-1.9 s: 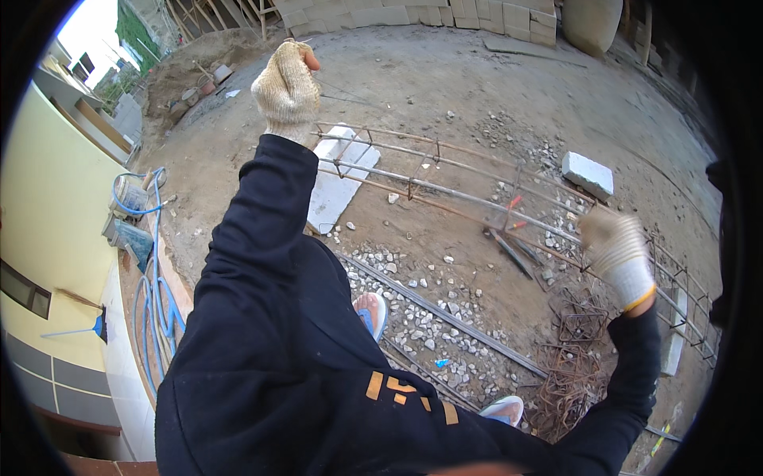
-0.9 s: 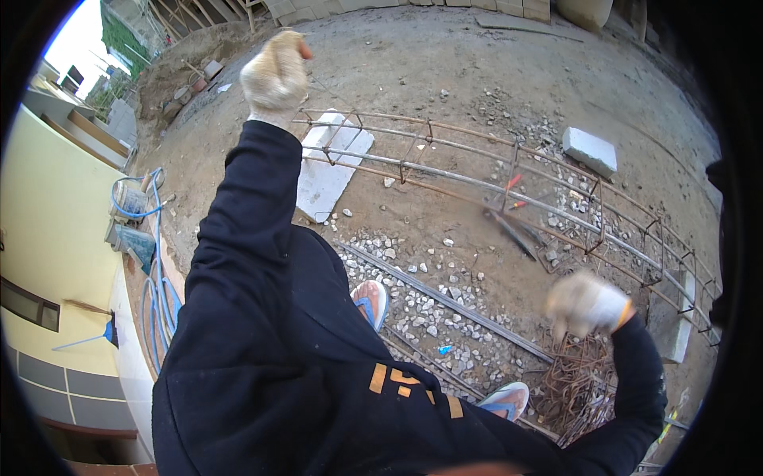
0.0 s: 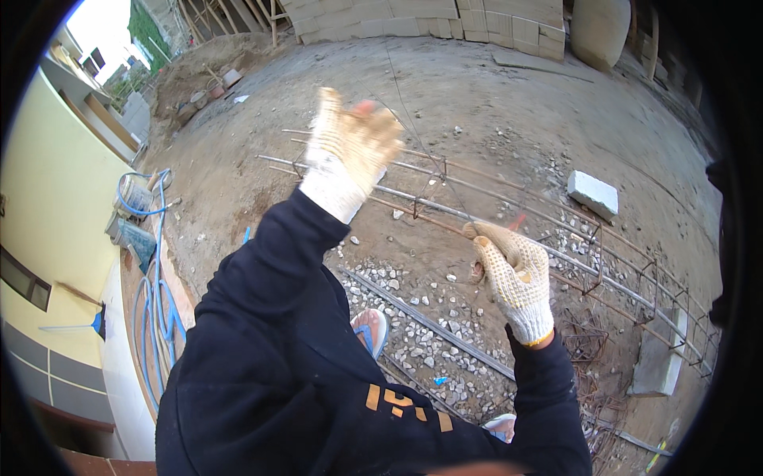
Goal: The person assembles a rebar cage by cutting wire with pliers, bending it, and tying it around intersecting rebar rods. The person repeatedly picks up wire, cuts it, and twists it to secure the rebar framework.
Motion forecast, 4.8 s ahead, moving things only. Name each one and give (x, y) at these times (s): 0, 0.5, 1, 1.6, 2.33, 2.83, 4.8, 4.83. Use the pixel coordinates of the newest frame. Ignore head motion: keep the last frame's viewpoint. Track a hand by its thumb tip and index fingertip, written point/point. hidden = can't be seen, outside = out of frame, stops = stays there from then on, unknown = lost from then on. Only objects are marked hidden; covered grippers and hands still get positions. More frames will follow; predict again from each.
thin tie wire: (423, 149) (369, 131) (365, 137) hidden hidden hidden hidden hidden
left hand: (330, 95)/(373, 107) (287, 95)/(309, 88) (299, 85)/(295, 88) (260, 74)/(253, 84) (229, 100)/(227, 97) (220, 114)/(214, 107) (444, 388)/(453, 383) (438, 386)/(448, 381)
right hand: (480, 244)/(472, 230) (563, 251)/(565, 222) (582, 276)/(579, 269) (476, 379)/(471, 372) (535, 394)/(524, 377) (504, 408)/(494, 391) (490, 455)/(493, 447) (484, 453)/(487, 445)

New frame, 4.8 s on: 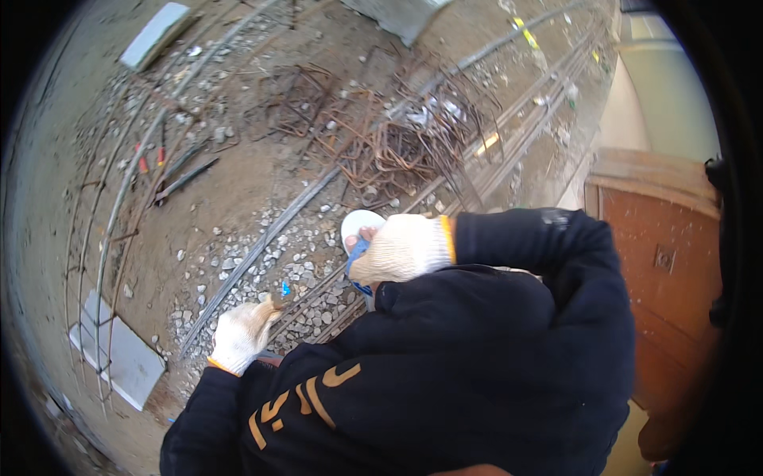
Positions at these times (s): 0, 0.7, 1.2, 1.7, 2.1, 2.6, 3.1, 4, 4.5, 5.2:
thin tie wire: hidden (299, 254) (296, 242) (294, 247) (290, 242) (288, 240) (288, 238) (284, 241) (287, 228) (291, 209)
bunch of rusty rebar stirrups: hidden (470, 121) (517, 140) (471, 126) (485, 110) (465, 119) (517, 104) (458, 96) (488, 82) (295, 167)
left hand: (280, 317)/(276, 302) (292, 250)/(296, 245) (293, 244)/(295, 233) (292, 248)/(295, 242) (290, 245)/(293, 241) (289, 246)/(286, 236) (288, 245)/(289, 239) (286, 250)/(286, 245) (273, 254)/(272, 246) (299, 216)/(308, 212)
right hand: (379, 277)/(371, 267) (475, 118)/(481, 119) (527, 128)/(526, 130) (469, 114)/(480, 121) (497, 115)/(496, 108) (477, 114)/(478, 102) (523, 81)/(522, 82) (459, 86)/(471, 92) (497, 71)/(493, 74) (331, 186)/(320, 160)

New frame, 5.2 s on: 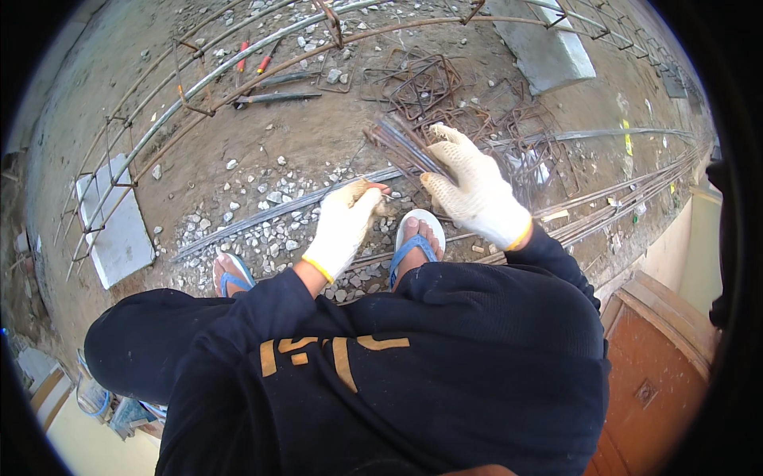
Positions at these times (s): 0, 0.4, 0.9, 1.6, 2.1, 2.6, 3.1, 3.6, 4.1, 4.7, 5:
thin tie wire: (372, 181) (403, 188) (425, 172) (396, 182) (406, 160) (418, 136) (417, 161) (429, 182) hidden hidden hidden
bunch of rusty rebar stirrups: (403, 145) (399, 188) (406, 186) (368, 189) (382, 182) (397, 174) (433, 193) (418, 211) (446, 215) (442, 212) (439, 211)
left hand: (377, 192)/(385, 192) (407, 201)/(411, 206) (403, 202)/(409, 202) (355, 204)/(344, 207) (376, 200)/(406, 171) (411, 183)/(399, 147) (420, 193)/(415, 185) (431, 184)/(434, 187) (446, 214)/(449, 202) (445, 209)/(445, 200) (452, 208)/(445, 199)
right hand: (428, 180)/(428, 152) (422, 191)/(409, 173) (431, 175)/(433, 159) (413, 187)/(405, 176) (398, 229)/(377, 208) (418, 167)/(411, 154) (442, 175)/(434, 158) (438, 236)/(436, 221) (450, 191)/(441, 175) (465, 199)/(439, 179) (476, 201)/(461, 182)

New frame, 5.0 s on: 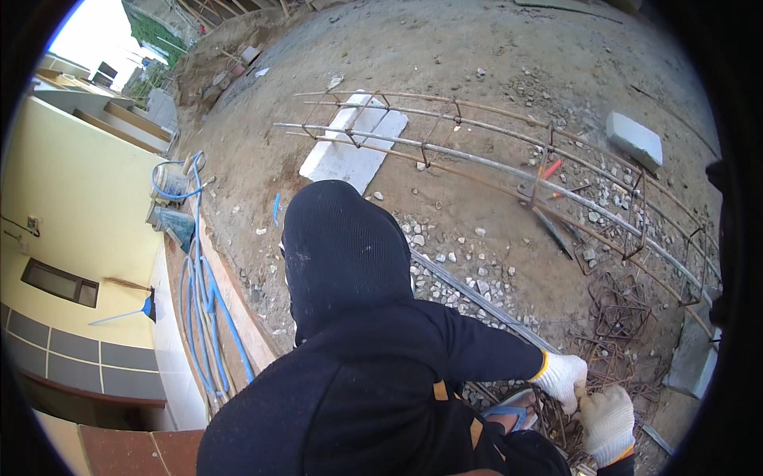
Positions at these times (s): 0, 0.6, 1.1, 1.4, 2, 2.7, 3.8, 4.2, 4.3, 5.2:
thin tie wire: hidden (587, 377) (560, 396) (529, 371) (599, 407) (563, 385) (569, 397) (577, 391) (586, 386) (597, 386)
bunch of rusty rebar stirrups: (552, 404) (549, 399) (536, 284) hidden hidden hidden (411, 262) stops
bunch of rusty rebar stirrups: hidden hidden hidden hidden hidden (616, 422) (623, 450) (621, 446) (622, 446) (664, 392)
left hand: (565, 412)/(565, 402) (573, 386)/(569, 389) (543, 376)/(560, 370) (444, 288)/(446, 278) (550, 396)/(592, 378) (563, 379)/(567, 381) (567, 396)/(566, 394) (580, 383)/(584, 379) (591, 377)/(596, 373) (596, 390)/(598, 387)
right hand: (577, 421)/(583, 401) (583, 412)/(594, 384) (559, 411)/(548, 423) (546, 430)/(548, 426) (600, 455)/(607, 447) (619, 421)/(607, 436) (625, 455)/(626, 454) (614, 459)/(617, 462) (615, 460)/(616, 464) (648, 406)/(655, 408)

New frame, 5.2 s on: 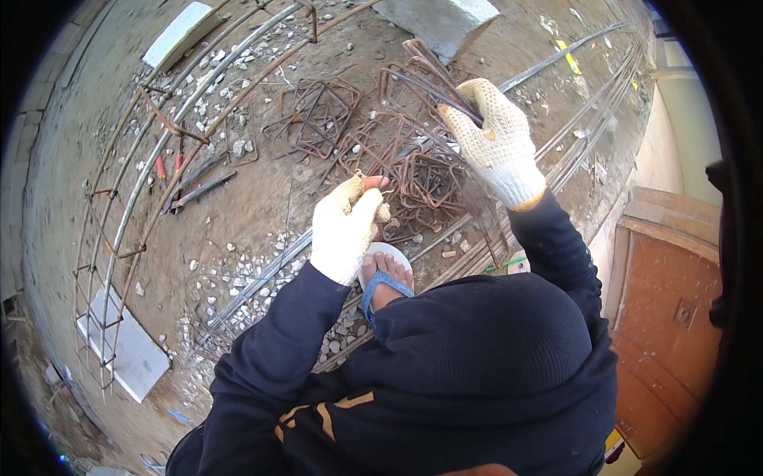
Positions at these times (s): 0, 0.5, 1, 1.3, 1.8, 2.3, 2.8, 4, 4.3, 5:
thin tie wire: (376, 187) (373, 172) (393, 180) (404, 174) (420, 158) (435, 156) (359, 179) (362, 218) (362, 203) (403, 169)
bunch of rusty rebar stirrups: (432, 83) (360, 177) (361, 192) (364, 200) (367, 205) (334, 187) (244, 219) stops
left hand: (377, 193)/(382, 182) (365, 193)/(370, 173) (365, 212)/(376, 200) (376, 218)/(379, 214) (368, 212)/(381, 213) (334, 208)/(344, 208) (341, 214)/(341, 198) (376, 175)/(393, 173) (360, 166)/(384, 171) (382, 182)/(373, 161)
right hand: (442, 112)/(454, 98) (391, 239)/(385, 195) (431, 197)/(417, 163) (430, 196)/(426, 162) (435, 212)/(415, 156) (420, 159)/(409, 153) (376, 152)/(364, 134) (393, 187)/(386, 167) (401, 164)/(398, 147) (460, 121)/(464, 103)

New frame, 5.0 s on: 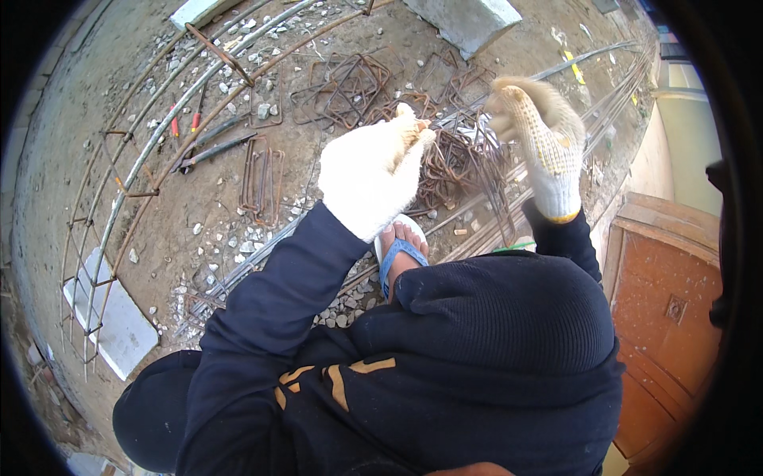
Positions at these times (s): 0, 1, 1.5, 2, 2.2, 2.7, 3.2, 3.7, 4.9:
thin tie wire: (447, 129) (457, 158) (460, 146) (460, 142) (470, 146) (474, 150) (470, 205) (442, 223) (387, 148)
bunch of rusty rebar stirrups: (467, 86) (467, 86) (467, 86) (467, 86) (467, 86) (467, 86) (467, 86) (475, 89) (415, 72)
left hand: (431, 136)/(421, 119) (453, 170)/(450, 182) (455, 166)/(453, 166) (459, 161)/(454, 170) (466, 161)/(460, 162) (462, 166)/(459, 163) (461, 214)/(459, 206) (421, 234)/(425, 224) (378, 154)/(382, 149)
right hand: (500, 93)/(500, 82) (482, 175)/(469, 135) (482, 165)/(476, 140) (492, 171)/(476, 131) (488, 173)/(484, 152) (482, 173)/(484, 156) (485, 214)/(478, 202) (494, 96)/(507, 108) (428, 100)/(429, 91)

